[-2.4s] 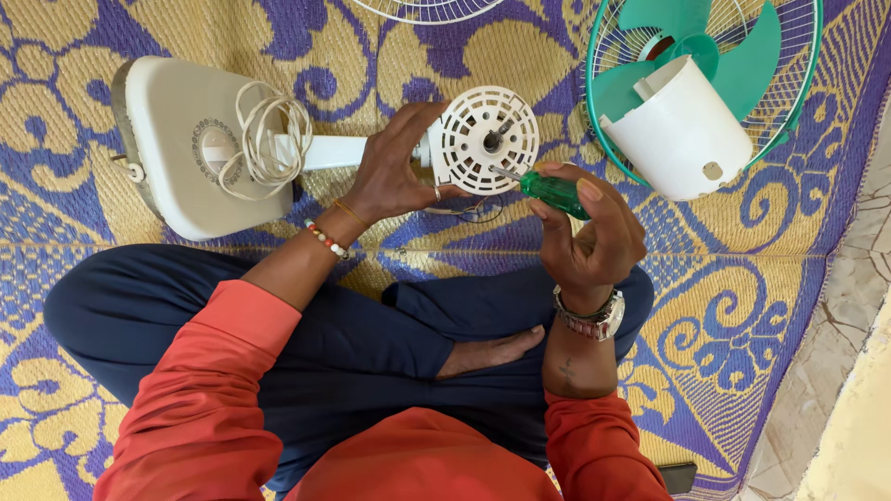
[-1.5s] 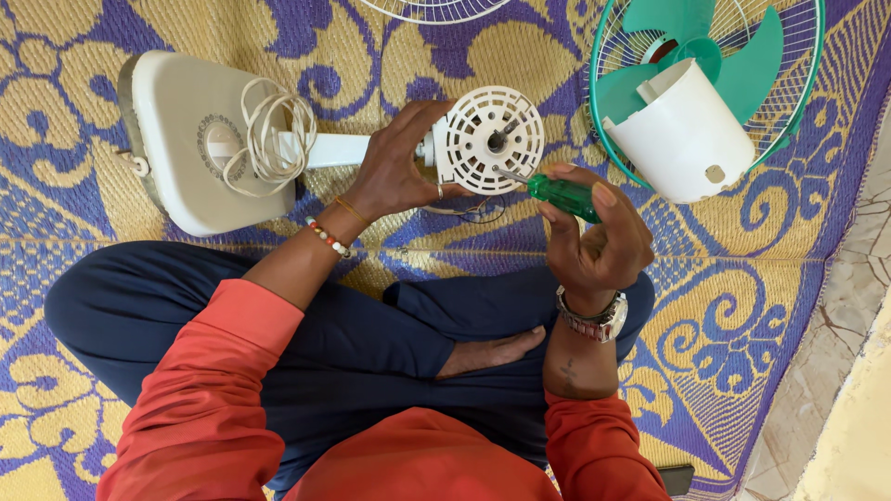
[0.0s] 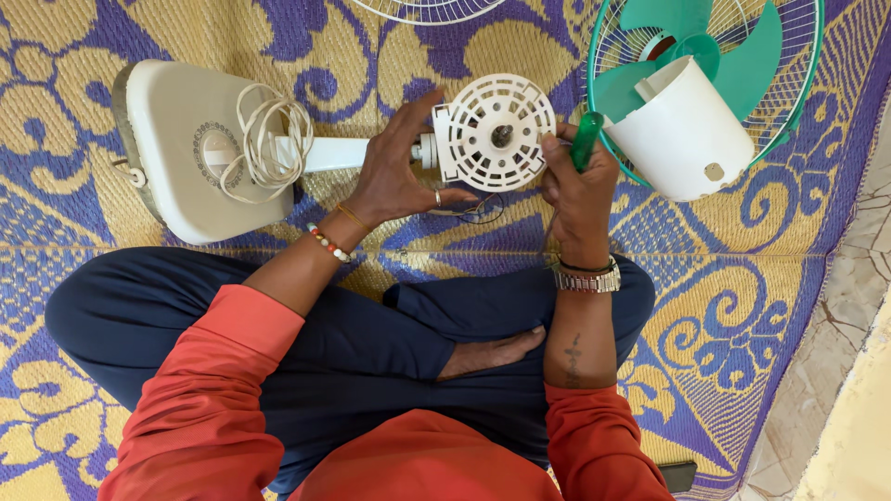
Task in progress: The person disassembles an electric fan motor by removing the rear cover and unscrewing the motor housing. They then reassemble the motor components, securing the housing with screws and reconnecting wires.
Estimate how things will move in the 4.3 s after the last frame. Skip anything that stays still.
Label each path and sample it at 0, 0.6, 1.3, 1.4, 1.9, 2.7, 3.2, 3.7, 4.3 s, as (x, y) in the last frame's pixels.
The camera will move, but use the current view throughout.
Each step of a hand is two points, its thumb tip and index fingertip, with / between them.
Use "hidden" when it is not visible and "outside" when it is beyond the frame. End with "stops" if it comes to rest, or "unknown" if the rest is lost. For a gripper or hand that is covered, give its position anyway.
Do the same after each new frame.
green-handled screwdriver: (582, 147) (621, 172) (503, 244) (490, 239) (453, 219) (460, 218) (450, 218) (520, 227) (441, 214)
round white perforated motor cover: (498, 132) (518, 148) (434, 258) (426, 256) (402, 243) (405, 238) (394, 237) (447, 242) (384, 235)
white fan stand with motor and cord: (320, 153) (316, 151) (329, 165) (325, 170) (328, 161) (327, 162) (327, 163) (328, 172) (328, 162)
left hand: (472, 202)/(443, 94) (447, 181)/(453, 121) (421, 179)/(460, 141) (422, 176)/(454, 143) (418, 173)/(448, 133) (430, 178)/(446, 135) (427, 179)/(442, 133) (426, 173)/(444, 141) (423, 166)/(436, 134)
right hand: (549, 138)/(551, 131) (584, 164)/(581, 148) (476, 260)/(483, 245) (466, 257)/(475, 245) (435, 239)/(451, 229) (440, 238)/(443, 218) (430, 237)/(435, 222) (490, 238)/(487, 212) (421, 234)/(422, 216)

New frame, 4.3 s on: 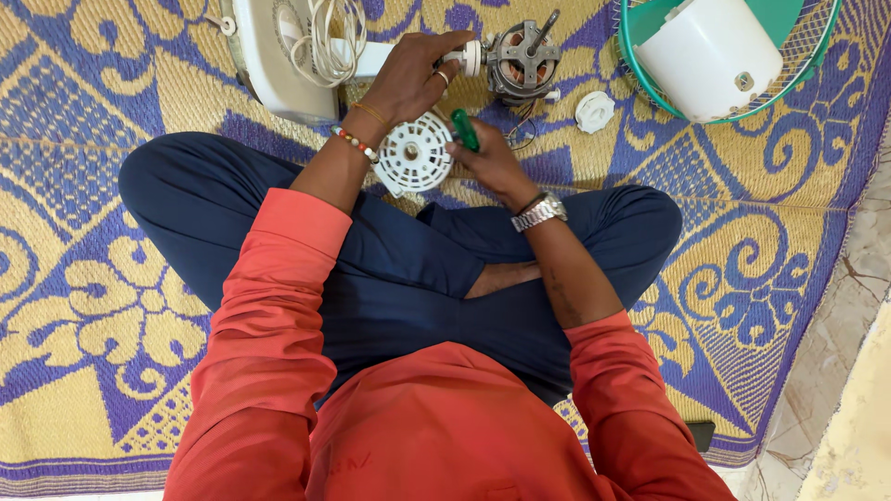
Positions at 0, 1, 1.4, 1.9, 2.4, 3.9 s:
green-handled screwdriver: (466, 132) (589, 111) (560, 62) (551, 64) (551, 73) (556, 71)
round white perforated motor cover: (412, 152) (392, 157) stops
white fan stand with motor and cord: (368, 60) (356, 54) (360, 48) (359, 44) (356, 54) (366, 32)
left hand: (453, 67)/(466, 37) (467, 87)/(456, 42) (455, 83)/(462, 37) (433, 96)/(439, 21) (404, 63)/(412, 51) (460, 80)/(468, 16)
right hand: (447, 150)/(448, 137) (559, 83)/(573, 95) (510, 94)/(545, 22) (506, 99)/(537, 20) stops

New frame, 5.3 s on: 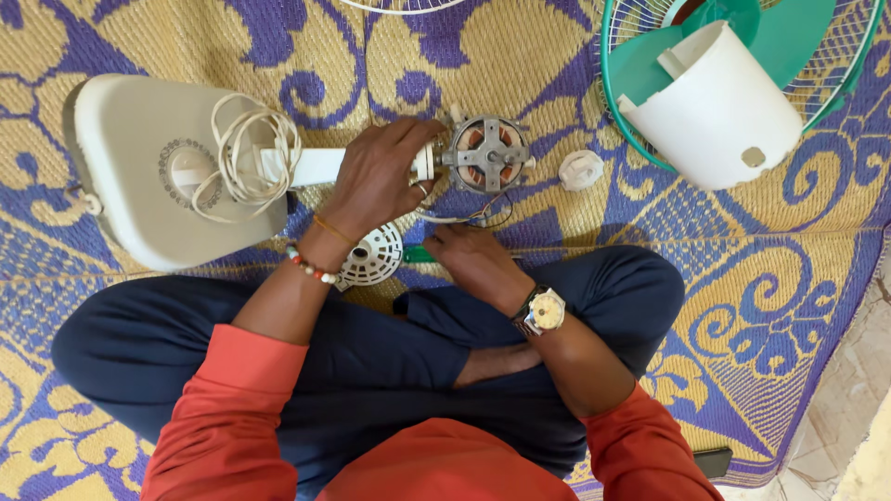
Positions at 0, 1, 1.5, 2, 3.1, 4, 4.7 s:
green-handled screwdriver: (422, 255) (461, 266) stops
left hand: (433, 179)/(442, 127) (431, 204)/(418, 138) (424, 196)/(418, 132) (389, 186)/(390, 122) (399, 189)/(412, 134) (360, 160)/(379, 132) (361, 158)/(370, 131)
right hand: (447, 257)/(437, 248) (524, 201)/(542, 205) (539, 194)/(546, 200) (558, 166)/(559, 135) (515, 181)/(530, 123) (480, 191)/(527, 134) (485, 178)/(525, 137)

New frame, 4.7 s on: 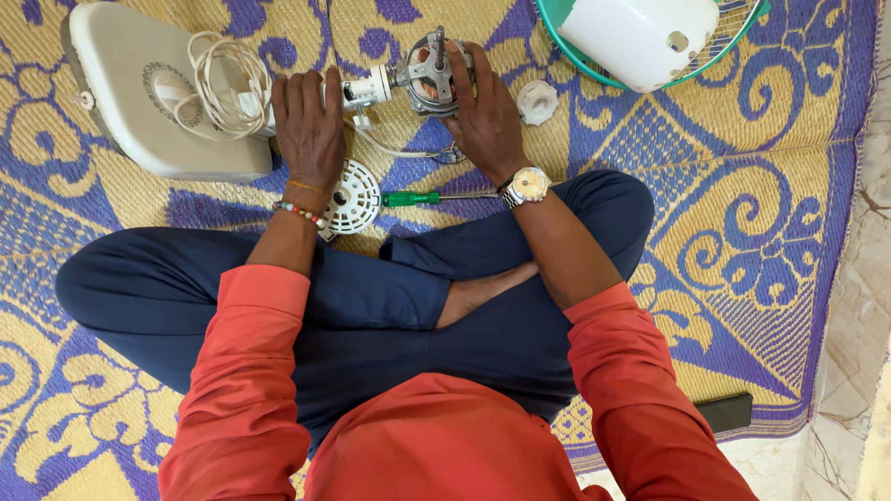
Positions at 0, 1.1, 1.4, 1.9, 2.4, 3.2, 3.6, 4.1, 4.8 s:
white fan stand with motor and cord: (276, 107) (284, 121) stops
left hand: (326, 105)/(327, 71) (339, 113)/(343, 105) (339, 115)/(344, 106) (339, 120)/(344, 106) stops

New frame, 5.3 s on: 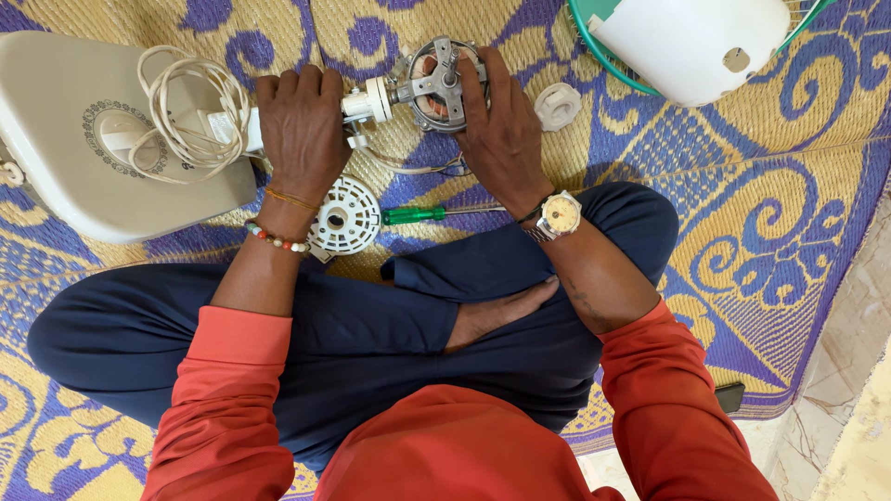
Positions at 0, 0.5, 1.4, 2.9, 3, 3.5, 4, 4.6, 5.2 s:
white fan stand with motor and cord: (258, 127) (258, 129) (256, 123) (233, 121) (237, 120) (235, 123) (250, 125) (253, 130) (241, 97)
left hand: (323, 116)/(329, 102) (319, 120)/(325, 99) (319, 112)/(323, 101) (308, 123)/(324, 71) (316, 129)/(332, 69) (318, 129)/(336, 84) (390, 207)/(391, 180) (401, 126)/(402, 69) (401, 114)/(398, 90)
right hand: (457, 115)/(466, 54) (457, 113)/(466, 53) (440, 134)/(468, 45) (439, 160)/(470, 32) (435, 161)/(462, 39) (428, 155)/(459, 54) (422, 157)/(468, 68) (429, 167)/(481, 82) (427, 149)/(463, 73)

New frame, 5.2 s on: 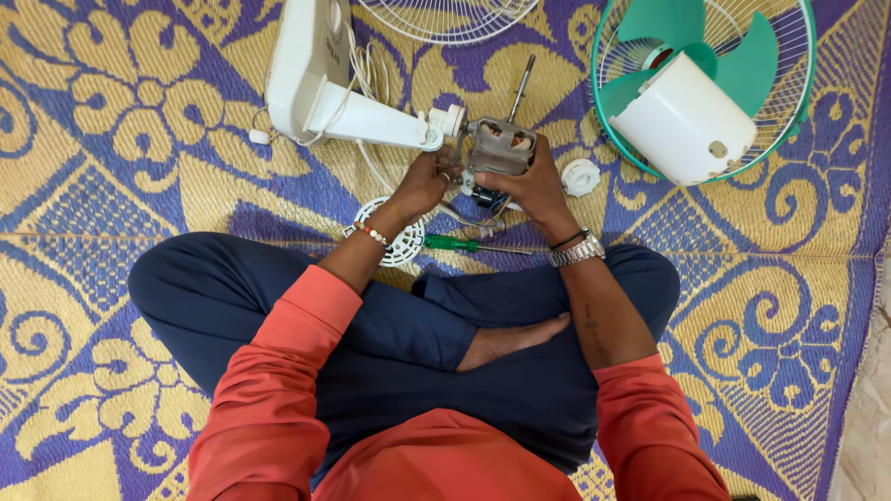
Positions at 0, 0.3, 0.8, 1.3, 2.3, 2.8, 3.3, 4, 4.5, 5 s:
white fan stand with motor and cord: (366, 120) (374, 119) (373, 117) (377, 126) (382, 126) (369, 115) (367, 121) (371, 126) (364, 144) (355, 160)
left hand: (455, 174)/(455, 158) (450, 163)/(456, 164) (461, 171)/(467, 159) (448, 181)/(445, 158) (474, 237)/(483, 228) (412, 158)/(417, 109) (402, 134)/(420, 98) (398, 144)/(408, 115) (396, 162)/(404, 133) (382, 174)/(397, 155)
right hand: (479, 180)/(510, 139) (492, 166)/(500, 137) (489, 167)/(499, 140) (552, 150)/(555, 151) (511, 215)/(527, 203) (527, 169)/(537, 159) (476, 209)/(544, 139) (472, 218)/(547, 147) (479, 215)/(531, 157) (482, 238)/(516, 168)

